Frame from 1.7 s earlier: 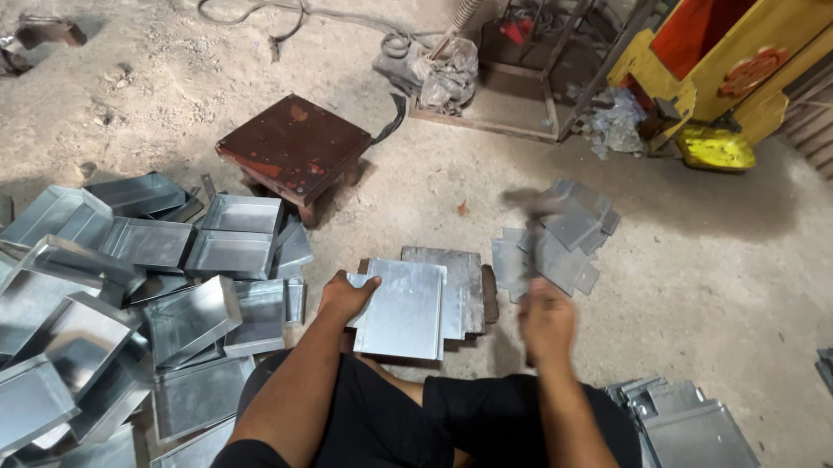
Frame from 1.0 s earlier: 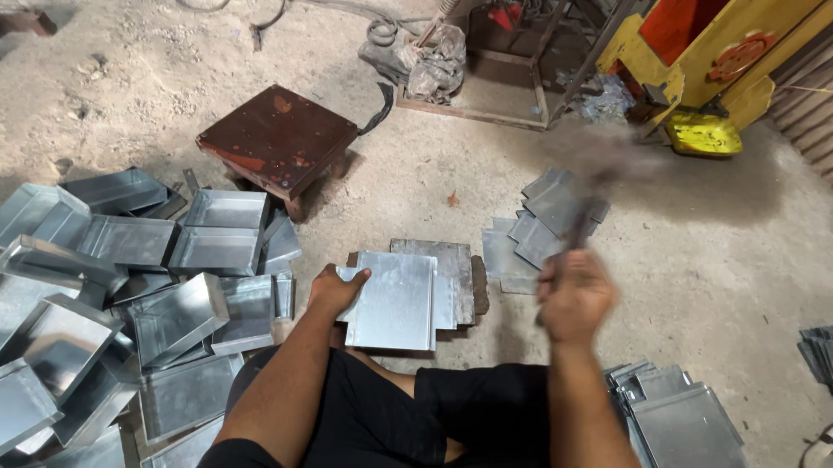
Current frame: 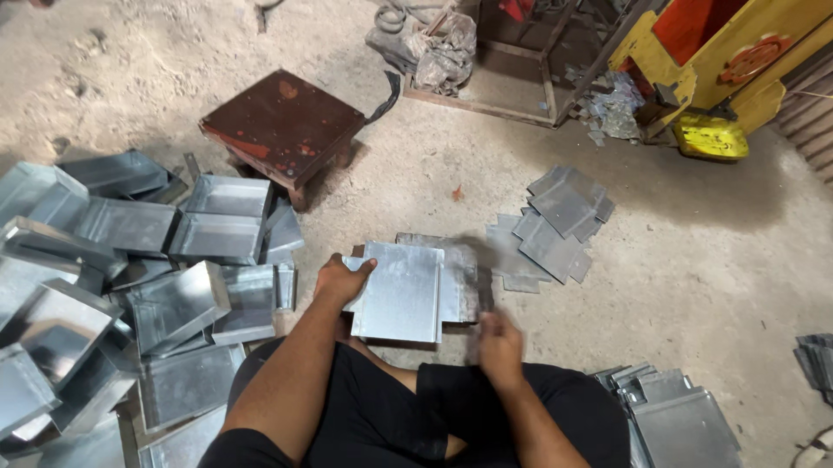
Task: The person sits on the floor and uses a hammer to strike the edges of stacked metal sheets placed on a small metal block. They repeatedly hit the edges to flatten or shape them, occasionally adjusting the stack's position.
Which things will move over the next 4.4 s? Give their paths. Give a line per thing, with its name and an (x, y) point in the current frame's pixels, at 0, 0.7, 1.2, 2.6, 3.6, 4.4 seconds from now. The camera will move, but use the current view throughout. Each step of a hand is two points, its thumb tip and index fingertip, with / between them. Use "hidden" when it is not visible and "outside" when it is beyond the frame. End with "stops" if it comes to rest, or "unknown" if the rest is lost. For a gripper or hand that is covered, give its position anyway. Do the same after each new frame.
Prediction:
ball-peen hammer: (484, 279) (458, 287) (618, 314) (493, 286) (619, 194) (692, 273)
left hand: (375, 263)/(337, 262) (365, 262)/(337, 264) (363, 259)/(334, 262) (359, 260)/(333, 265) (353, 256)/(330, 260) (351, 254)/(334, 255)
right hand: (500, 307)/(501, 302) (465, 312)/(465, 314) (583, 320)/(571, 295) (485, 307)/(488, 292) (589, 260)/(584, 237) (612, 323)/(597, 288)

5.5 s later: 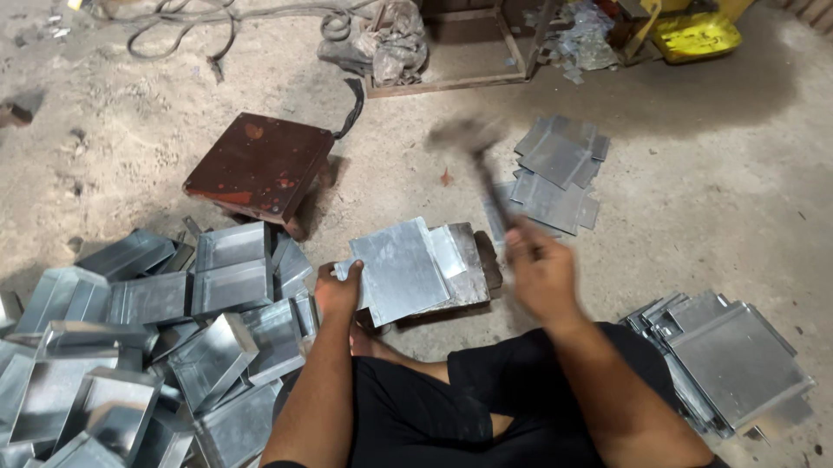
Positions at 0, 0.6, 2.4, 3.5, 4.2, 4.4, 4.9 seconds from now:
ball-peen hammer: (489, 182) (483, 195) (468, 270) (710, 192) (663, 228) (477, 270) (688, 275)
right hand: (512, 238)/(508, 222) (496, 247)/(500, 232) (489, 294)/(492, 279) (624, 240)/(622, 207) (584, 260)/(599, 222) (477, 286)/(485, 263) (596, 282)/(614, 255)

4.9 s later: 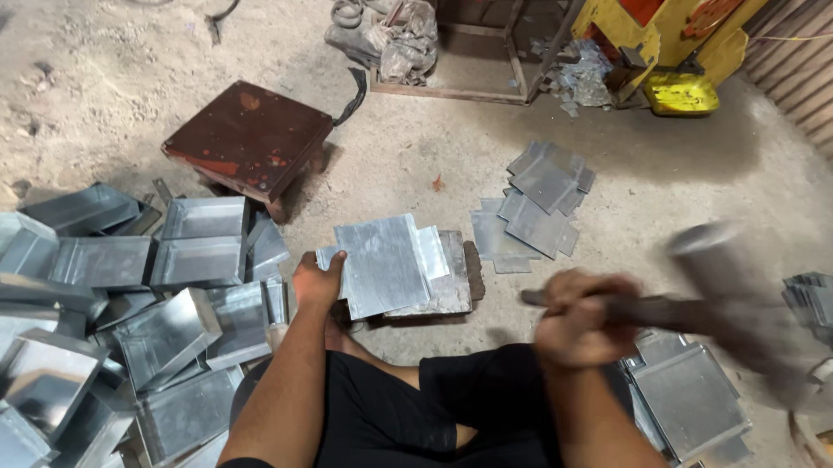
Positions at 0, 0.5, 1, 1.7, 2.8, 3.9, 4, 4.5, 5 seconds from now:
ball-peen hammer: (677, 313) (624, 205) (483, 238) (484, 222) (444, 298) (607, 301) (503, 306) (668, 298) (531, 228)
right hand: (588, 309)/(609, 286) (570, 255)/(572, 243) (486, 281)/(497, 264) (491, 262)/(497, 241) (460, 318)/(463, 299) (575, 324)/(561, 294) (492, 323)/(492, 321) (578, 316)/(591, 284) (532, 287)/(534, 259)

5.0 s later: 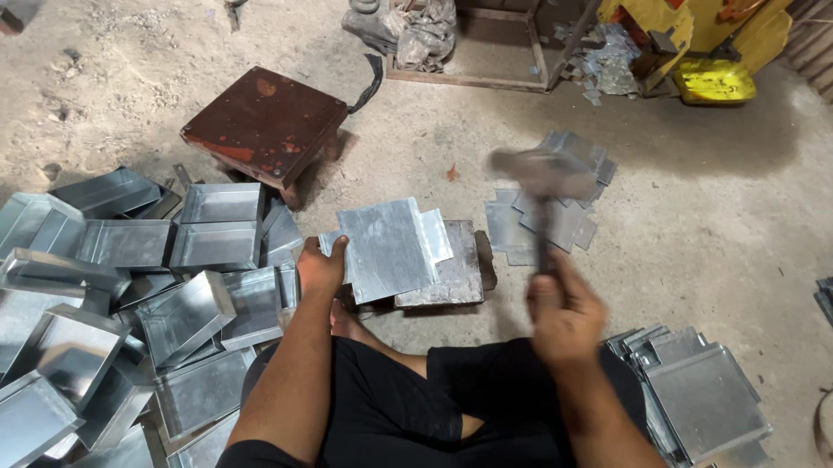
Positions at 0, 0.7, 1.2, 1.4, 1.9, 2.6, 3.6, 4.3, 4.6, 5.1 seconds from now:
ball-peen hammer: (543, 221) (534, 270) (464, 303) (457, 305) (531, 257) (477, 236) (480, 248) (455, 265) (466, 262) (490, 268)
notched galvanized metal sheet: (385, 250) (385, 252) (381, 255) (381, 255) (385, 258) (382, 262) (376, 255) (363, 258) (370, 263) (361, 265)
left hand: (344, 241)/(320, 246) (341, 244)/(321, 247) (337, 245)/(317, 248) (335, 243)/(316, 243) (347, 260)/(317, 235) (340, 254)/(319, 228) (332, 254)/(312, 231) (322, 255)/(294, 235) (329, 257)/(319, 252) (350, 258)/(355, 242)
right hand: (543, 282)/(545, 253) (535, 312)/(531, 285) (476, 334)/(481, 314) (469, 338)/(472, 327) (510, 303)/(515, 281) (480, 267)/(489, 238) (479, 271)/(485, 246) (464, 287)/(466, 264) (471, 284)/(474, 273) (482, 269)/(482, 283)

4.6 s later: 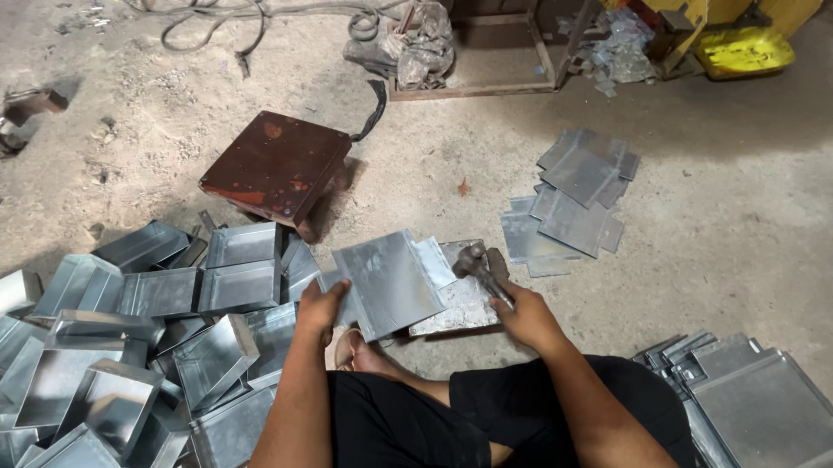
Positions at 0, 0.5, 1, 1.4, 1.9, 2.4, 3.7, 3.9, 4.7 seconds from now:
ball-peen hammer: (485, 277) (514, 278) (524, 274) (502, 274) (480, 273) (769, 304) (679, 248) (521, 264) (490, 238)
notched galvanized metal sheet: (388, 283) (377, 288) (428, 279) (434, 277) (416, 282) (420, 298) (412, 297) stops
left hand: (346, 282)/(338, 276) (366, 282)/(369, 265) (365, 292)/(356, 270) (392, 287)/(371, 274) (390, 282)/(348, 283) (396, 298)/(356, 296) (387, 292)/(353, 303) (390, 293)/(355, 301) (385, 286)/(349, 298)
right hand: (492, 300)/(495, 287) (505, 280)/(507, 295) (506, 272)/(513, 279) (492, 287)/(492, 285) (480, 299)/(489, 283) (638, 276)/(659, 257) (572, 261)/(586, 259) (508, 289)/(513, 277) (505, 278)/(502, 292)

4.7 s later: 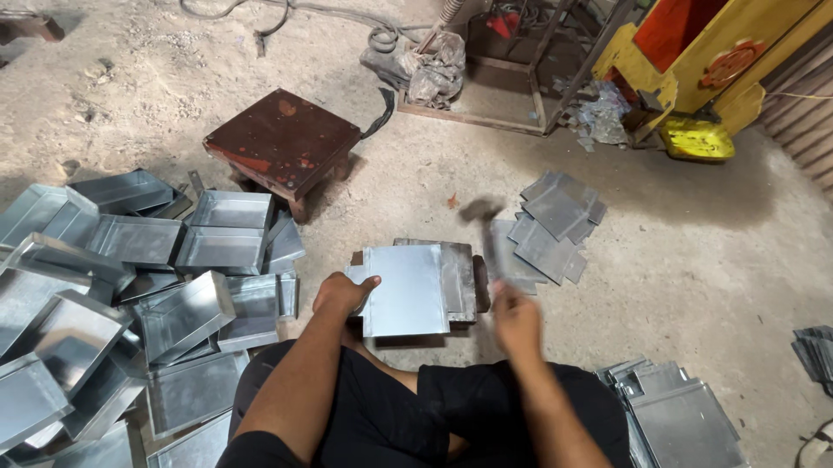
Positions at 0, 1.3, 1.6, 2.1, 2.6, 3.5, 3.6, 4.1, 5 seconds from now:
ball-peen hammer: (491, 247) (498, 239) (652, 281) (620, 225) (501, 231) (641, 289) (489, 288) (633, 288) (478, 267)
left hand: (380, 279)/(341, 286) (375, 274)/(335, 282) (382, 271)/(337, 275) (370, 266)/(331, 274) (367, 264)/(331, 276) (368, 265)/(333, 272) (369, 265)/(333, 272) (370, 264)/(335, 272) (362, 259)/(329, 267)
right hand: (499, 285)/(492, 298) (505, 289)/(502, 284) (585, 319)/(570, 294) (582, 282)/(571, 275) (512, 283)/(516, 270) (561, 315)/(556, 289) (484, 318)/(490, 302) (591, 323)/(574, 295) (490, 304)/(499, 292)

